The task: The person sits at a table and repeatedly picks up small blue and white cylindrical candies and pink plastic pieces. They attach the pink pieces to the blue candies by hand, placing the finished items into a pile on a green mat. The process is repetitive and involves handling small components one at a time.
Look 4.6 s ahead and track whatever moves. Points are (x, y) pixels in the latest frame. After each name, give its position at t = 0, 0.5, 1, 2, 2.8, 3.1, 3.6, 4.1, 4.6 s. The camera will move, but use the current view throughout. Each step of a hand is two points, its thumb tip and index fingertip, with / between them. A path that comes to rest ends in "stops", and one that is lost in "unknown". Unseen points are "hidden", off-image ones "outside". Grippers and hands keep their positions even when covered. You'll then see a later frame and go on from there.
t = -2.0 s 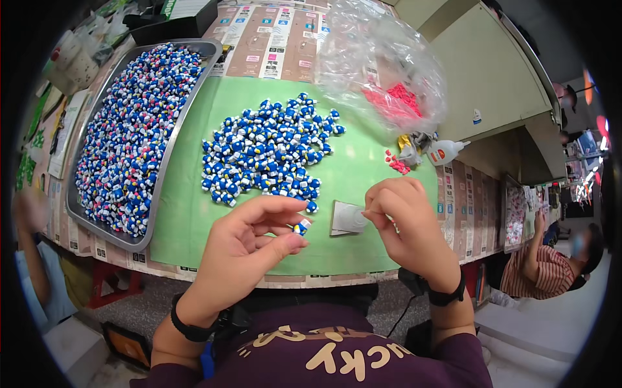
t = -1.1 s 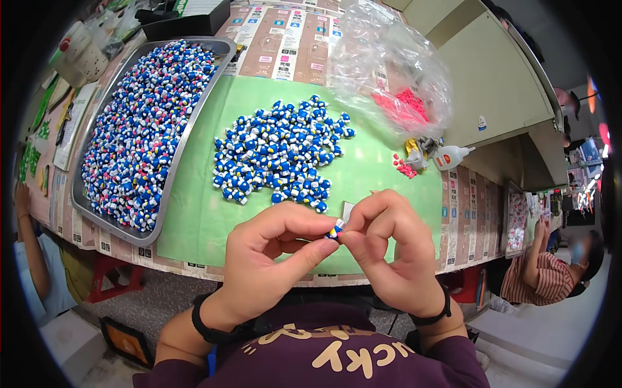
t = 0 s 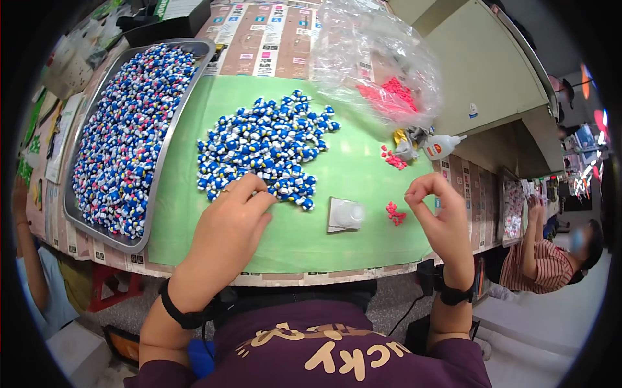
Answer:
blue and white candy: hidden hidden (270, 209) hidden (306, 222) (326, 221) (321, 226) (112, 165) hidden
small pink plastic piece: hidden hidden (371, 228) (343, 248) (346, 235) (347, 230) hidden hidden hidden
left hand: (264, 216)/(270, 204) (254, 200)/(259, 194) (265, 207)/(278, 197) (333, 254)/(336, 245) (303, 238)/(307, 212) (319, 240)/(317, 215) (315, 245)/(315, 230) (119, 177)/(107, 166) (218, 212)/(219, 204)
right hand: (413, 199)/(420, 198) (392, 206)/(391, 205) (369, 237)/(388, 238) (353, 251)/(368, 257) (380, 208)/(373, 208) (355, 235)/(380, 235) (329, 234)/(355, 244) (425, 193)/(448, 195) (404, 206)/(406, 203)

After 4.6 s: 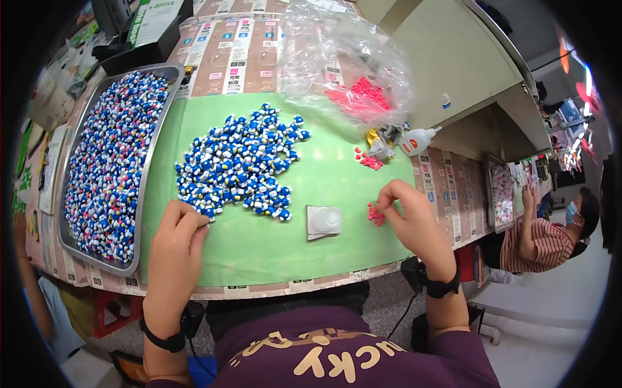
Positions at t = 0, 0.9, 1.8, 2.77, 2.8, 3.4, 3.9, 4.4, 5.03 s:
blue and white candy: hidden hidden hidden (300, 234) (302, 235) (293, 255) hidden hidden hidden
small pink plastic piece: hidden hidden (332, 241) (318, 241) (317, 241) (296, 263) hidden hidden hidden
left hand: (202, 231)/(202, 223) (283, 258)/(287, 256) (309, 248)/(314, 236) (298, 254)/(286, 232) (299, 255)/(288, 233) (286, 262)/(277, 260) (115, 210)/(107, 199) (265, 224)/(269, 216) (233, 208)/(241, 201)
right hand: (385, 205)/(386, 201) (315, 277)/(323, 279) (340, 239)/(360, 247) (327, 237)/(354, 246) (325, 240)/(351, 249) (326, 241)/(358, 230) (388, 206)/(391, 202) (378, 213)/(379, 212) (378, 204)/(380, 200)

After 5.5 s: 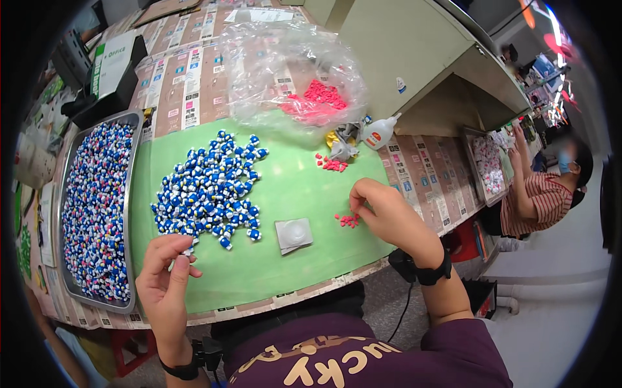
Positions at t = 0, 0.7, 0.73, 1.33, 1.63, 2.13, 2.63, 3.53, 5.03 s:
blue and white candy: (187, 252) (202, 261) (204, 261) (208, 265) hidden hidden hidden (249, 260) hidden
left hand: (183, 254)/(188, 241) (201, 265)/(204, 251) (202, 264)/(206, 251) (208, 268)/(210, 255) (240, 278)/(244, 266) (275, 291)/(283, 279) (284, 296)/(282, 288) (248, 273)/(246, 250) (106, 257)/(94, 247)
right hand: (360, 205)/(359, 202) (349, 174)/(354, 168) (348, 170)/(353, 165) (350, 212)/(350, 209) (343, 215)/(342, 213) (290, 288)/(301, 296) (294, 291)/(312, 285) (319, 217)/(302, 218) (362, 216)/(365, 209)

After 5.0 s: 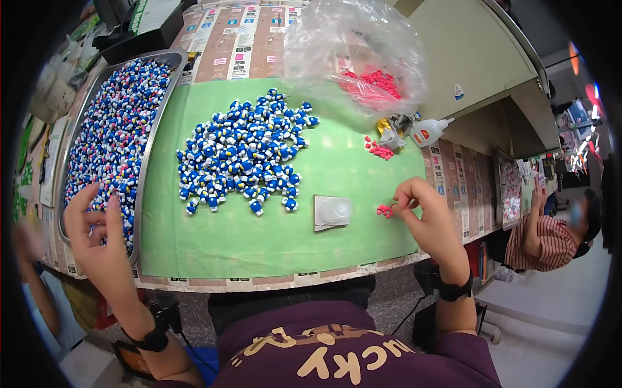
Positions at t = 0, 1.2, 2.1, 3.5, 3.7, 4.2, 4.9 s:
blue and white candy: hidden (239, 212) (269, 240) (276, 231) (284, 222) (310, 225) (86, 211)
small pink plastic piece: hidden hidden hidden hidden (344, 205) (316, 231) hidden
left hand: (113, 202)/(102, 189) (238, 221)/(246, 206) (278, 250)/(281, 229) (267, 235)/(276, 217) (280, 234)/(285, 212) (307, 248)/(302, 222) (93, 223)/(79, 212)
right hand: (398, 209)/(403, 203) (405, 166)/(410, 163) (380, 236)/(383, 232) (362, 198)/(357, 196) (354, 205)/(365, 203) (323, 235)/(353, 244) (405, 198)/(412, 197)

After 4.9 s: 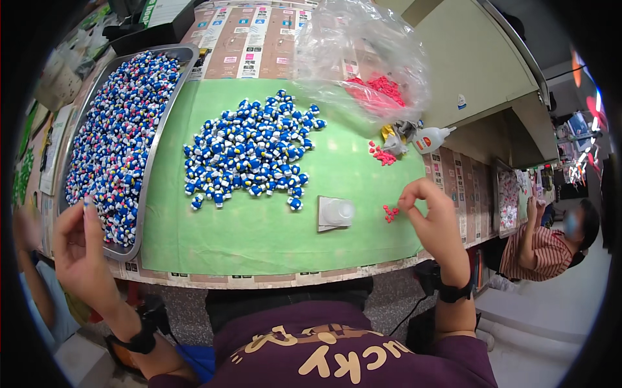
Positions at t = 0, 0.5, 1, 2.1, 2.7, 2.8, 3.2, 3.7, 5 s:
blue and white candy: (294, 203) hidden hidden (306, 224) (295, 238) (234, 221) hidden hidden hidden
small pink plastic piece: hidden hidden hidden (314, 231) (292, 248) hidden hidden hidden hidden
handful of pink plastic pieces: hidden hidden hidden hidden hidden hidden hidden (373, 96) (374, 203)
left hand: (95, 213)/(81, 201) (288, 220)/(294, 203) (262, 219)/(271, 204) (303, 243)/(293, 222) (285, 247)/(275, 242) (233, 232)/(219, 228) (79, 199)/(74, 197) (247, 196)/(206, 134) (226, 210)/(212, 187)
right hand: (405, 202)/(412, 200) (389, 204)/(392, 202) (385, 210)/(384, 206) (320, 231)/(346, 238) (330, 221)/(357, 202) (380, 148)/(398, 139) (387, 101)/(381, 88) (372, 112)/(371, 96) (381, 202)/(376, 198)

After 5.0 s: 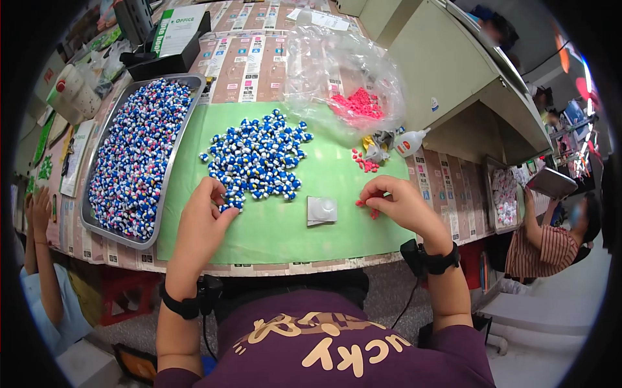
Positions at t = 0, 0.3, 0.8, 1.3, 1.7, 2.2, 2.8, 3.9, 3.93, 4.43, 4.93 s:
blue and white candy: (224, 208) (223, 209) (219, 206) (236, 209) (262, 210) (282, 213) hidden (298, 216) (298, 216) (297, 229) hidden
small pink plastic piece: hidden hidden hidden hidden hidden (343, 196) hidden (309, 220) (308, 220) (299, 232) hidden
left hand: (234, 212)/(222, 192) (229, 216)/(221, 196) (221, 214)/(222, 197) (240, 221)/(238, 197) (264, 226)/(267, 192) (280, 232)/(291, 223) (316, 255)/(321, 257) (296, 230)/(290, 209) (296, 230)/(291, 210) (292, 242)/(289, 230) (122, 201)/(109, 192)
right hand: (370, 203)/(365, 199) (378, 201)/(368, 199) (367, 181)/(364, 178) (380, 190)/(375, 186) (358, 185)/(359, 181) (353, 202)/(355, 197) (341, 259)/(342, 256) (316, 226)/(338, 225) (315, 225)/(337, 225) (307, 229)/(333, 226) (363, 194)/(364, 193)

